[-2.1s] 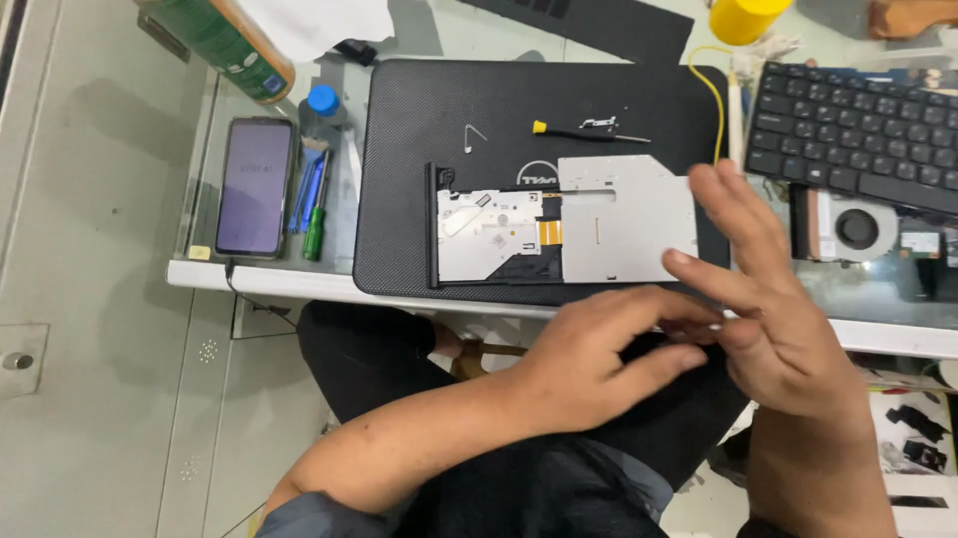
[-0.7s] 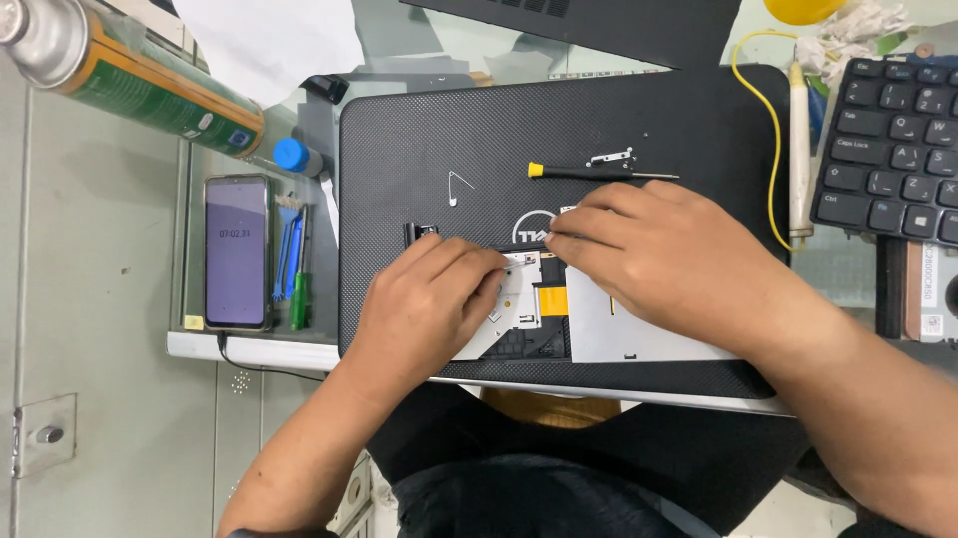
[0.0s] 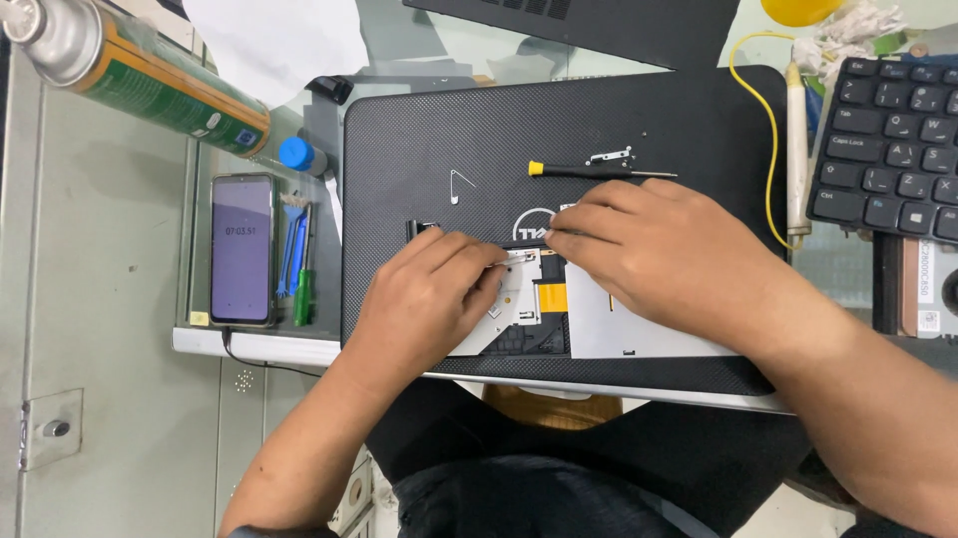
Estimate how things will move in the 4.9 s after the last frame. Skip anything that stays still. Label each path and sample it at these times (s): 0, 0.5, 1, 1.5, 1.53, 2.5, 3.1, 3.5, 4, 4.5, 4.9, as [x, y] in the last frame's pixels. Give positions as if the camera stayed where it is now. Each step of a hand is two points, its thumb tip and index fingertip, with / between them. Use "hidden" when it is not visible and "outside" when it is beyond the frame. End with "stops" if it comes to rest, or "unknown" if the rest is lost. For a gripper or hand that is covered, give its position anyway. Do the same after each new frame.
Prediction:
metal tweezers: [512, 262] [514, 259] [471, 254] [465, 222] [489, 216] [556, 128] [485, 144] stops
black screwdriver with yellow cap: [596, 172] [596, 172] [596, 172] [596, 172] [596, 172] [596, 172] [596, 172] [594, 176] [356, 214] [401, 299] [412, 310]
left hand: [504, 262]/[499, 258] [504, 261]/[505, 258] [472, 253]/[474, 254] [462, 223]/[472, 218] [479, 216]/[489, 214] [556, 128]/[561, 123] [471, 190]/[488, 174] [550, 168]/[558, 177] [338, 264]/[318, 213] [451, 371]/[422, 327] [440, 358]/[421, 332]
right hand: [585, 258]/[555, 237] [579, 258]/[553, 236] [582, 259]/[553, 238] [658, 177]/[619, 181] [670, 166]/[632, 173] [741, 138]/[707, 137] [723, 142]/[699, 130] [718, 130]/[699, 120] [651, 201]/[637, 179] [572, 376]/[540, 246] [577, 372]/[540, 246]

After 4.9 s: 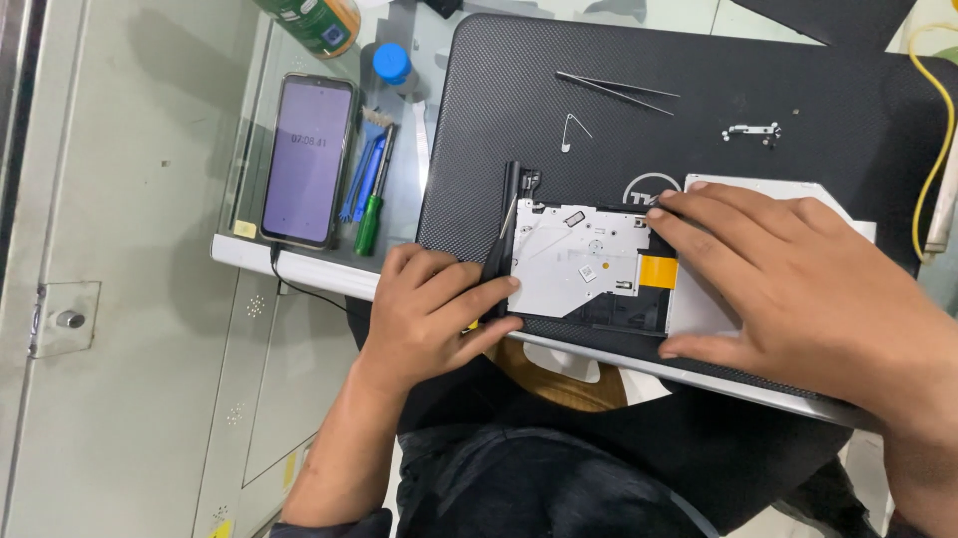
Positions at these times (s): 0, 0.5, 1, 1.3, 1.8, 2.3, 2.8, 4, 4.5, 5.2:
black screwdriver with yellow cap: [495, 260] [488, 259] [560, 364] [564, 368] [576, 353] [572, 348] [570, 348] [540, 334] [549, 327] [575, 350]
left hand: [524, 316]/[510, 284] [517, 320]/[508, 280] [555, 415]/[575, 373] [566, 414]/[578, 381] [576, 396]/[590, 364] [577, 376]/[589, 362] [572, 360]/[594, 359] [553, 345]/[565, 321] [560, 328]/[571, 316] [592, 347]/[589, 337]
right hand: [666, 355]/[660, 214] [672, 350]/[672, 232] [670, 347]/[664, 246] stops

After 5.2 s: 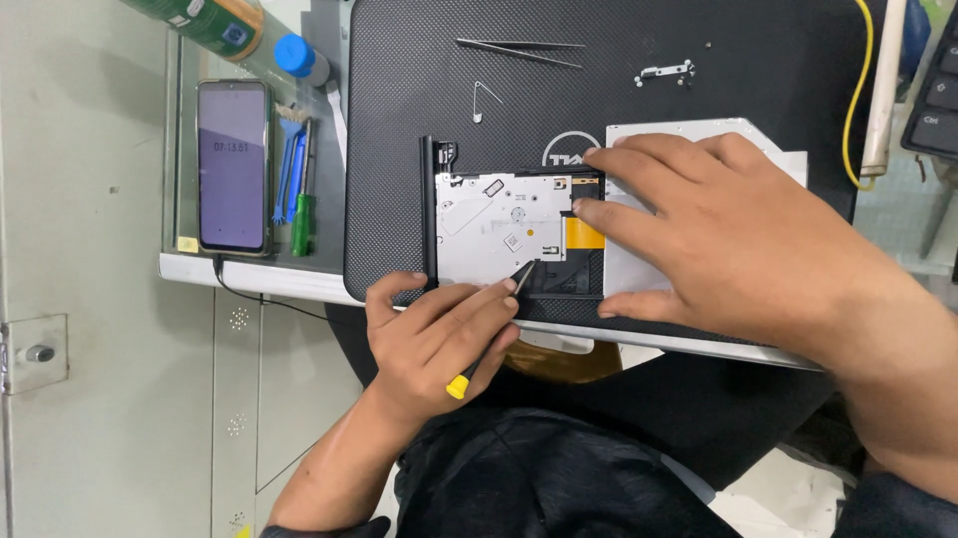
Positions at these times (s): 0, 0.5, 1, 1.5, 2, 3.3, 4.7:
black screwdriver with yellow cap: [497, 321] [518, 313] [522, 199] [501, 218] [531, 337] [585, 245] [539, 174]
left hand: [513, 317]/[510, 307] [549, 301]/[520, 298] [548, 210]/[514, 235] [533, 231]/[521, 243] [546, 341]/[551, 315] [596, 255]/[542, 242] [568, 181]/[555, 180]
right hand: [607, 310]/[589, 205] [609, 309]/[589, 206] [608, 312]/[582, 206] [608, 311]/[588, 206] [606, 310]/[589, 205] [604, 316]/[592, 205] [606, 325]/[606, 196]

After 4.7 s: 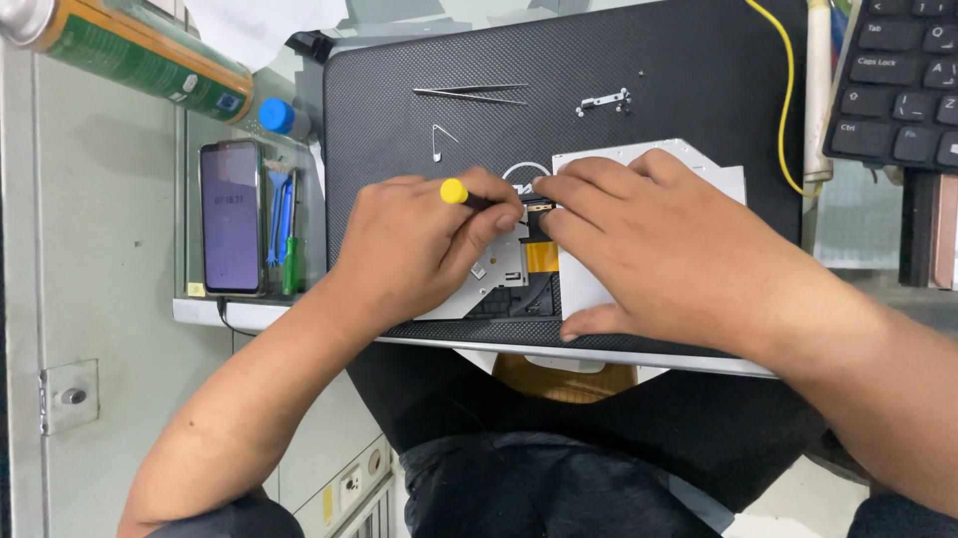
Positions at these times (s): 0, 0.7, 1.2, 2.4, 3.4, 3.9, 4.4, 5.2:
black screwdriver with yellow cap: [484, 203] [509, 213] [461, 240] [414, 236] [487, 341] [471, 348] [478, 368] [390, 211]
perforated silver metal cover plate: [477, 272] [477, 272] [477, 272] [477, 272] [455, 255] [455, 253] [464, 258] [464, 258]
left hand: [508, 207]/[501, 207] [522, 223]/[516, 225] [479, 244]/[506, 233] [435, 235]/[465, 219] [491, 341]/[511, 329] [471, 351]/[492, 341] [488, 378]/[500, 350] [398, 220]/[407, 204]

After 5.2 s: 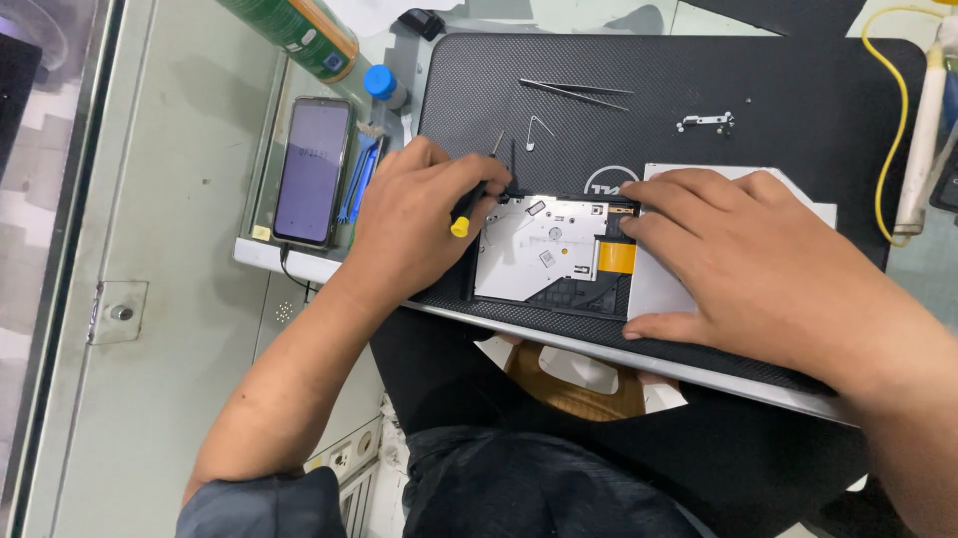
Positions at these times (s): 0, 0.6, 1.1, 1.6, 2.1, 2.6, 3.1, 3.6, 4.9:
black screwdriver with yellow cap: [479, 187] [486, 178] [475, 154] [489, 148] [457, 150] [471, 144] [506, 86] [522, 183] [510, 168]
left hand: [483, 197]/[499, 182] [489, 187]/[505, 178] [490, 167]/[500, 157] [478, 158]/[509, 150] [473, 155]/[462, 210] [485, 148]/[478, 204] [525, 87]/[540, 108] [562, 295]/[545, 202] [548, 293]/[544, 197]

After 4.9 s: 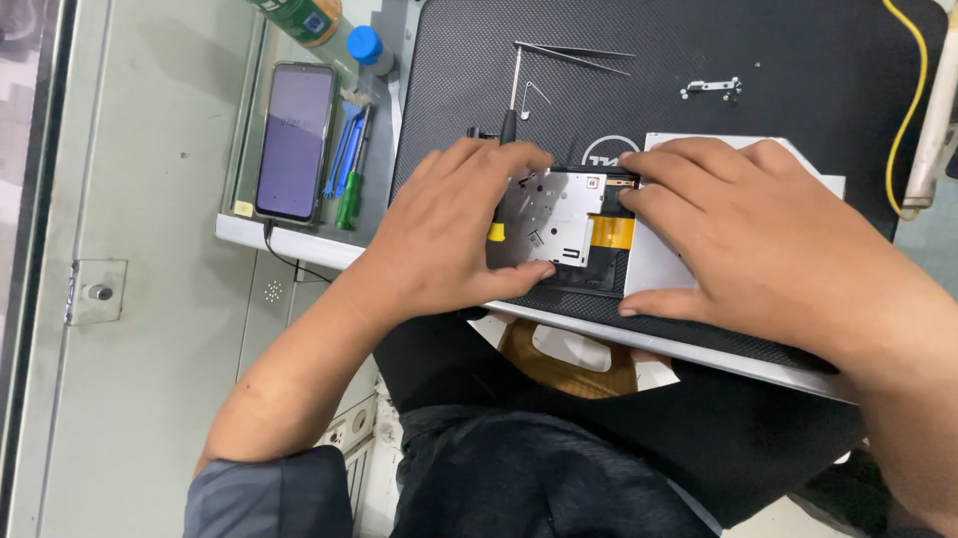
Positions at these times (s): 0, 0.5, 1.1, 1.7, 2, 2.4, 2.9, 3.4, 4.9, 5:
black screwdriver with yellow cap: [507, 138] [454, 130] [440, 144] [434, 175] [493, 168] [381, 193] [411, 235] [415, 240] [405, 242] [407, 242]
perforated silver metal cover plate: [548, 218] [511, 213] [512, 212] [506, 231] [548, 234] [534, 225] [535, 217] [535, 217] outside outside
left hand: [546, 271]/[543, 169] [516, 266]/[497, 151] [526, 263]/[486, 153] [517, 283]/[485, 174] [547, 285]/[538, 177] [436, 245]/[421, 181] [462, 267]/[439, 239] [462, 262]/[443, 241] [460, 273]/[433, 239] [458, 265]/[436, 244]
right hand: [625, 312]/[633, 197] [625, 315]/[636, 197] [624, 316]/[636, 198] [625, 317]/[636, 200] [604, 320]/[605, 136] [585, 277]/[581, 196] [584, 264]/[580, 191] [576, 262]/[574, 191] outside outside

